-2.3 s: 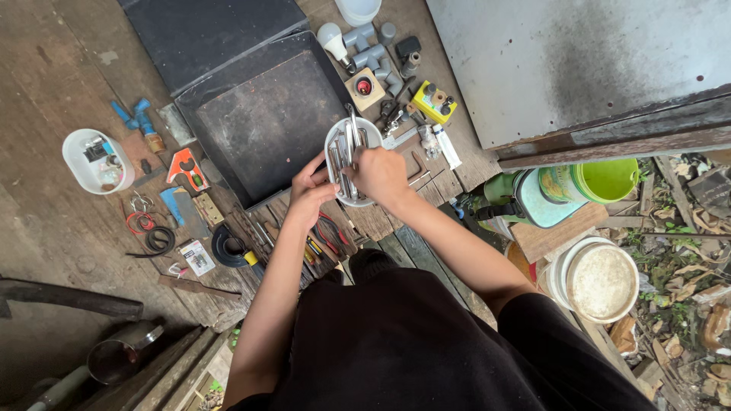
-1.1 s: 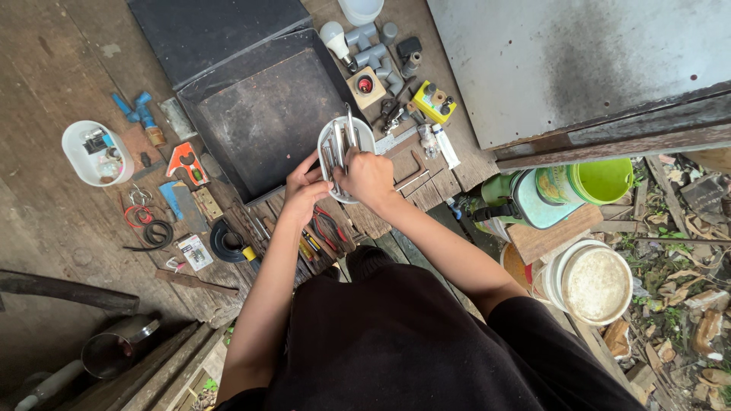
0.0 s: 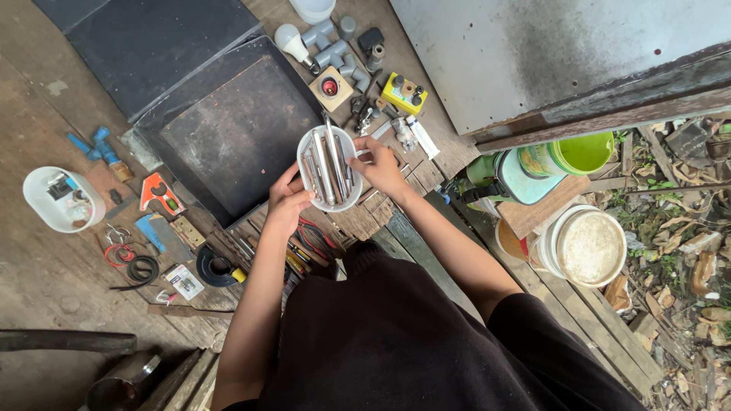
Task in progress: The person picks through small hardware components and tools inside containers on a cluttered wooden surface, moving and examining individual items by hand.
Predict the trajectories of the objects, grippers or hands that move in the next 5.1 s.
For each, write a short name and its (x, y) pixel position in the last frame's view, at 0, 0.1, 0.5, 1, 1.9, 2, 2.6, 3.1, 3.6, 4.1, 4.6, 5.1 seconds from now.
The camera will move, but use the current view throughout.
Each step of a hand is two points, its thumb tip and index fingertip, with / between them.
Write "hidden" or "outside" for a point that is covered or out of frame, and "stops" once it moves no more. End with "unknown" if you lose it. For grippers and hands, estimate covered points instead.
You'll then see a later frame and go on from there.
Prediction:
white oval tub of metal tools: (329, 168) (329, 167) (330, 153) (364, 145) (373, 135) (369, 135) (364, 130) (350, 147) (326, 165) (320, 171) (314, 170) (326, 150)
short gray metal socket: (416, 100) (416, 100) (416, 100) (416, 100) (416, 100) (416, 100) (438, 108) (389, 114) (334, 139) (324, 144) (322, 144) (337, 123)
left hand: (312, 193)/(304, 160) (312, 192)/(303, 159) (312, 179)/(305, 145) (343, 166)/(342, 132) (350, 153)/(351, 122) (348, 153)/(348, 122) (343, 149)/(341, 119) (327, 169)/(324, 136) (306, 191)/(300, 155) (301, 198)/(292, 163) (296, 196)/(287, 162) (306, 175)/(298, 141)
right hand: (349, 161)/(351, 147) (348, 160)/(351, 147) (412, 155)/(410, 154) (421, 183)/(422, 180) (432, 131)/(440, 126) (431, 124)/(440, 118) (431, 117)/(443, 115) (386, 136)/(391, 116) (344, 152)/(336, 136) (333, 158)/(324, 139) (352, 135)/(348, 124) (410, 118)/(409, 114)

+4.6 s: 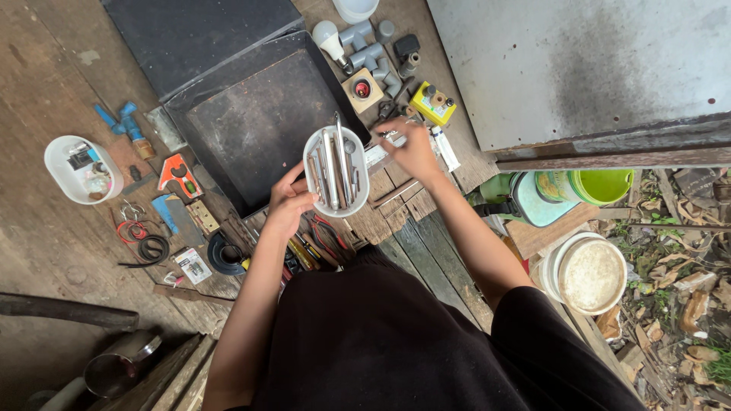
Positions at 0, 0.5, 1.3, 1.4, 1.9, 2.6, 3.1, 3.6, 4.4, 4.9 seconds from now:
white oval tub of metal tools: (336, 171) (349, 152) (397, 140) (399, 140) (397, 138) (380, 141) (344, 156) (312, 169) (300, 180) (297, 176)
short gray metal socket: (348, 147) (366, 128) (424, 118) (427, 118) (424, 116) (403, 117) (358, 129) (336, 138) (300, 154) (298, 151)
dark chrome socket: (449, 102) (449, 102) (449, 102) (449, 102) (461, 114) (453, 112) (372, 139) (324, 160) (309, 170) (307, 166)
left hand: (315, 196)/(309, 160) (327, 175)/(322, 140) (373, 155)/(376, 122) (375, 154)/(379, 122) (373, 152)/(376, 121) (355, 160)/(356, 126) (323, 182)/(315, 146) (295, 200)/(282, 163) (285, 210)/(268, 177) (282, 208)/(264, 174)
right hand: (379, 141)/(376, 129) (434, 128)/(433, 123) (452, 132)/(462, 117) (455, 131)/(465, 113) (455, 123)/(462, 110) (447, 121)/(457, 115) (370, 154)/(368, 135) (329, 170)/(325, 155) (315, 176)/(313, 166) (312, 171)/(310, 161)

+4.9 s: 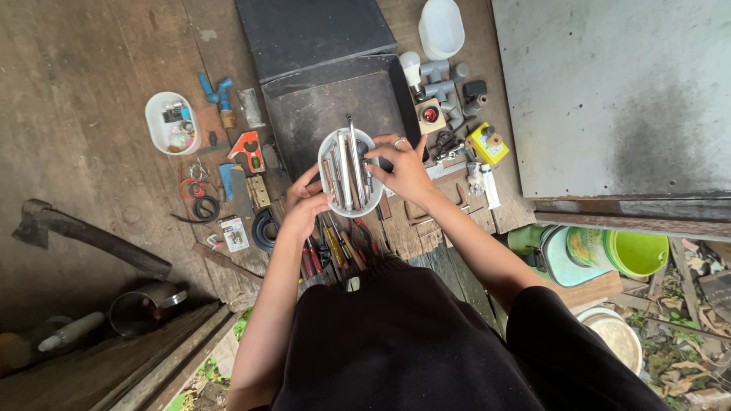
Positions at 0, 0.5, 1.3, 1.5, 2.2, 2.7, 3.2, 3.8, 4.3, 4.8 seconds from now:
white oval tub of metal tools: (351, 172) (372, 168) (409, 147) (423, 137) (451, 133) (428, 131) (384, 142) (347, 162) (336, 165) (336, 163)
short gray metal socket: (361, 148) (386, 145) (427, 129) (442, 121) (472, 119) (448, 113) (400, 120) (359, 138) (347, 142) (346, 142)
dark chrome socket: (367, 163) (391, 164) (427, 148) (440, 140) (468, 136) (446, 132) (401, 140) (364, 155) (352, 156) (351, 153)
dull gray metal socket: (488, 131) (488, 131) (488, 131) (488, 131) (511, 138) (507, 127) (432, 146) (368, 175) (355, 178) (354, 177)
left hand: (330, 197)/(321, 163) (351, 189)/(347, 156) (388, 162)/(387, 133) (403, 151)/(402, 123) (431, 142)/(432, 116) (405, 144)/(407, 115) (362, 162)/(357, 129) (328, 187)/(319, 154) (320, 190)/(309, 158) (318, 188)/(309, 156)
right hand: (368, 170)/(368, 161) (394, 167)/(393, 157) (506, 144)/(510, 136) (504, 144)/(512, 135) (506, 144)/(513, 137) (501, 132)/(511, 125) (429, 158)/(434, 142) (370, 188)/(373, 178) (364, 186)/(361, 180) (359, 192)/(357, 176)

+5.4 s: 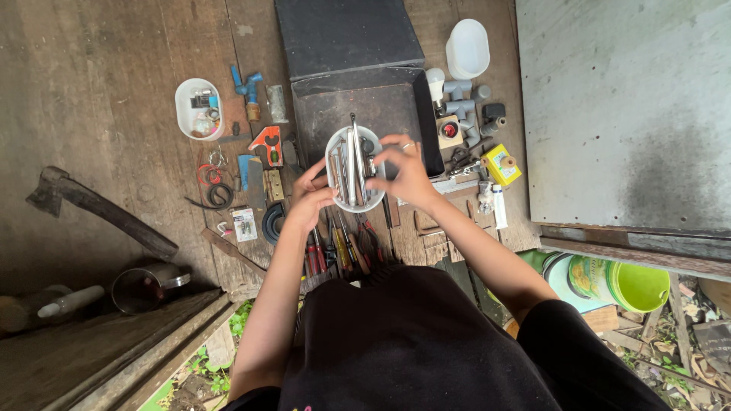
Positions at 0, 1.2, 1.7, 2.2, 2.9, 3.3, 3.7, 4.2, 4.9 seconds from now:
white oval tub of metal tools: (355, 169) (349, 168) (338, 153) (327, 132) (331, 132) (333, 134) (335, 133) (333, 133) (350, 147)
short gray metal socket: (368, 146) (359, 146) (347, 130) (334, 110) (339, 111) (343, 112) (345, 112) (346, 112) (363, 128)
dark chrome socket: (370, 166) (363, 168) (352, 152) (340, 133) (344, 132) (346, 133) (347, 132) (346, 134) (363, 148)
dull gray metal socket: (370, 187) (364, 187) (355, 172) (342, 153) (346, 152) (348, 152) (348, 152) (346, 152) (362, 168)
small black socket: (235, 128) (235, 128) (235, 128) (235, 128) (235, 128) (233, 140) (234, 134) (297, 111) (333, 124)
left hand: (334, 191)/(328, 159) (327, 189)/(320, 161) (263, 174)/(257, 165) (240, 153)/(233, 151) (236, 150)/(232, 151) (238, 145)/(231, 147) (239, 140)/(235, 144) (300, 118)/(293, 118) (337, 135)/(328, 135)
right hand: (365, 188)/(375, 166) (363, 154)/(352, 152) (352, 139)/(344, 140) (338, 116)/(331, 122) (342, 114)/(339, 124) (346, 117)/(342, 124) (348, 116)/(345, 122) (348, 120)/(343, 123) (366, 136)/(357, 134)

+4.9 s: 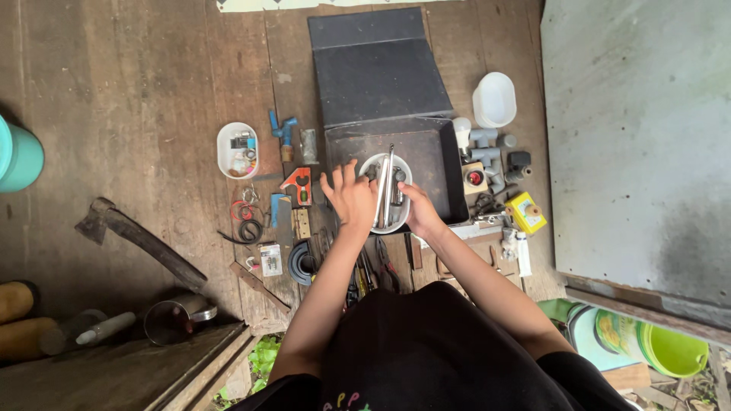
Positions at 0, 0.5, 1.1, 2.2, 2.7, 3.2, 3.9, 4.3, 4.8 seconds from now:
white oval tub of metal tools: (385, 193) (395, 197) (402, 203) (395, 203) (412, 195) (415, 179) (430, 145) (429, 148) (420, 179)
short gray metal socket: (399, 176) (410, 180) (417, 187) (407, 184) (424, 177) (429, 162) (445, 127) (444, 130) (436, 160)
dark chrome socket: (397, 195) (408, 200) (415, 206) (409, 205) (425, 197) (428, 180) (446, 146) (444, 149) (436, 179)
dull gray metal socket: (395, 213) (404, 218) (411, 224) (407, 222) (423, 215) (426, 199) (443, 165) (442, 168) (433, 199)
small black socket: (371, 172) (384, 178) (393, 184) (382, 186) (405, 176) (411, 154) (432, 110) (429, 115) (418, 153)
left hand: (375, 183)/(365, 182) (373, 191)/(368, 181) (385, 214)/(378, 197) (368, 183)/(380, 187) (393, 174)/(400, 180) (396, 156)/(402, 159) (410, 120)/(418, 127) (409, 123)/(417, 129) (400, 153)/(408, 159)
right hand: (401, 184)/(393, 181) (414, 187)/(403, 187) (421, 195)/(410, 194) (412, 191)/(399, 192) (433, 180)/(417, 182) (486, 166)/(483, 163) (464, 174)/(476, 170) (470, 167)/(478, 164) (473, 153)/(472, 143)

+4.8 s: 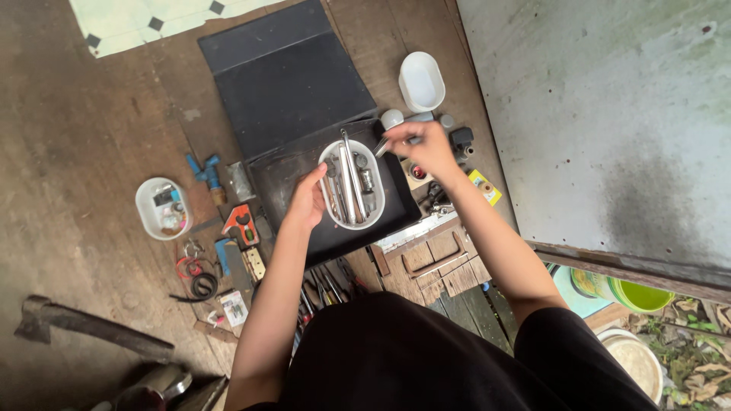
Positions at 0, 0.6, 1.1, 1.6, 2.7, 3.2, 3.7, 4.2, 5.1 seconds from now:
white oval tub of metal tools: (351, 185) (344, 205) (340, 210) (337, 212) (342, 211) (345, 208) stops
short gray metal socket: (361, 161) hidden hidden hidden (346, 186) (350, 184) stops
dark chrome socket: (367, 180) hidden hidden hidden (357, 206) stops
dull gray metal socket: (370, 201) hidden hidden hidden (362, 225) stops
slim steel socket: (383, 146) (325, 200) (319, 211) (317, 210) (321, 195) (324, 192) (323, 189) (320, 205) (327, 199)
left hand: (321, 165)/(333, 168) (312, 189)/(323, 191) (309, 196)/(321, 198) (306, 199)/(318, 200) (329, 211)/(324, 197) (331, 211)/(311, 189) (329, 224)/(306, 187) (324, 231)/(318, 222) (320, 219)/(319, 201)
right hand: (392, 147)/(388, 136) (335, 223)/(330, 213) (334, 242)/(328, 222) (328, 235)/(323, 218) (354, 192)/(342, 195) (360, 190)/(350, 190) (359, 191)/(347, 192) (357, 195)/(348, 196) (361, 193)/(352, 195)

